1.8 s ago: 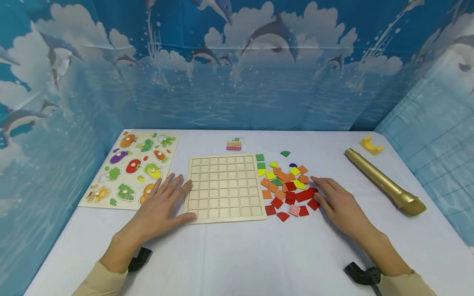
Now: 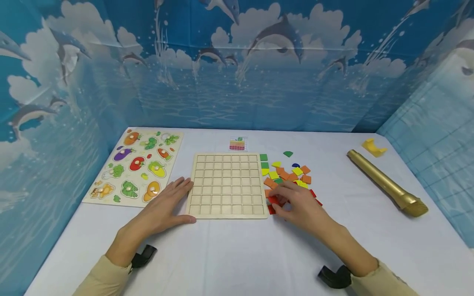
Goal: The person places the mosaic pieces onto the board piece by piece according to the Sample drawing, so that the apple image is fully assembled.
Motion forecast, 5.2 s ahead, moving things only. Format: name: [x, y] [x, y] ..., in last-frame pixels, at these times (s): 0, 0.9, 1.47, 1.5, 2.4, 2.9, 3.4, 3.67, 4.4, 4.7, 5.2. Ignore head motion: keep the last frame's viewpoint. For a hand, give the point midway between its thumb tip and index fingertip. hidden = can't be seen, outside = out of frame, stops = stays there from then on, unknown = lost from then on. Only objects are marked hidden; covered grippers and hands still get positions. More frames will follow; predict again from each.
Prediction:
red quarter-circle mosaic tile: [273, 200] [198, 206] [195, 207] stops
red square mosaic tile: [293, 185] [293, 185] [293, 185] [293, 185] [294, 186] [294, 187] [292, 186] [274, 185] [211, 194] [199, 197] [195, 199]
right hand: [278, 203] [204, 207] [199, 210] [198, 210] [284, 182] [297, 185] [294, 186] [277, 186] [214, 195] [203, 196] [199, 201]

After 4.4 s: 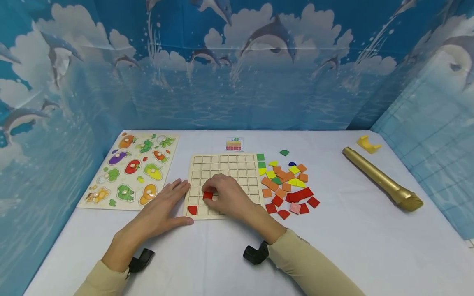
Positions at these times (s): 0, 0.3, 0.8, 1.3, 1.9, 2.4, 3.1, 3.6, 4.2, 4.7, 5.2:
red square mosaic tile: [208, 195] [196, 198] [193, 200] stops
red square mosaic tile: [291, 197] [291, 197] [291, 197] [291, 197] [291, 197] [291, 197] [291, 197] [292, 196] [264, 196] [229, 196] [206, 199]
right hand: [211, 195] [201, 198] [196, 202] [202, 200] [235, 195] [275, 188] [301, 197] [301, 198] [271, 198] [236, 197] [213, 200]

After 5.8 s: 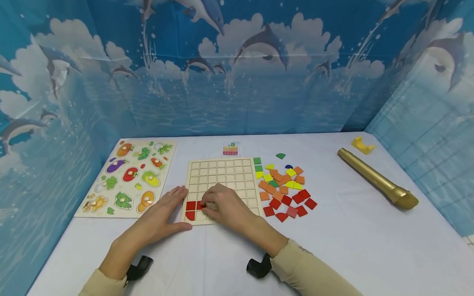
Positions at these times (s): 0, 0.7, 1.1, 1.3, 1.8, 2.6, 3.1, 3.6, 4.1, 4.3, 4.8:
red square mosaic tile: [304, 194] [304, 194] [304, 194] [304, 195] [303, 196] [301, 198] [300, 199] [298, 195] [257, 200] [237, 201] [215, 203]
right hand: [208, 208] [255, 199] [292, 193] [307, 191] [315, 197] [307, 200] [307, 201] [302, 197] [262, 201] [242, 202] [219, 204]

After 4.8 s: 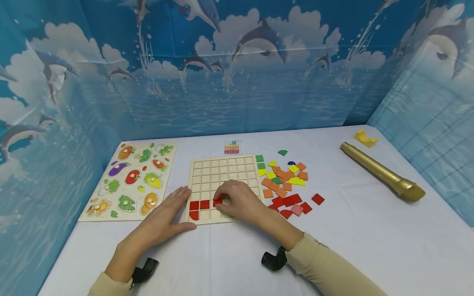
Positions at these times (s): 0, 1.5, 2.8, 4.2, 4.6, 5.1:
red square mosaic tile: [318, 199] hidden [316, 197] [227, 203] stops
right hand: [222, 203] [294, 196] [319, 199] [232, 205] [230, 206] [251, 204]

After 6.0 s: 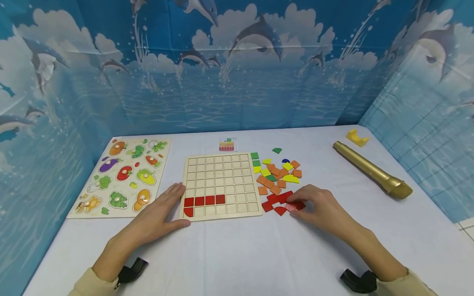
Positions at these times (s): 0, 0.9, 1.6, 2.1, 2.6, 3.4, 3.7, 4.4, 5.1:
red square mosaic tile with pink back: [291, 207] [289, 206] [282, 204] [252, 199] [232, 196] stops
right hand: [296, 207] [295, 209] [290, 205] [259, 201] [239, 196] [238, 200] [241, 200] [283, 195] [305, 205]

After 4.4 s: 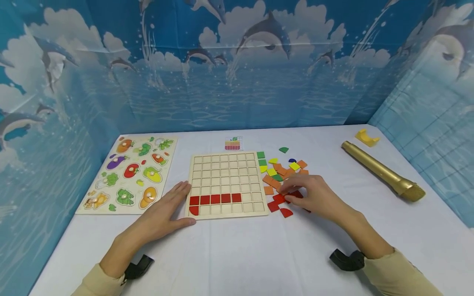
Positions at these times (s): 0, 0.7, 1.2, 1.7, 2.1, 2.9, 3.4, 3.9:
red square mosaic tile: [309, 206] [309, 206] [309, 204] [298, 197] [273, 196] [246, 196] stops
right hand: [290, 196] [312, 206] [314, 206] [304, 202] [280, 200] [252, 198] [255, 195] [283, 187]

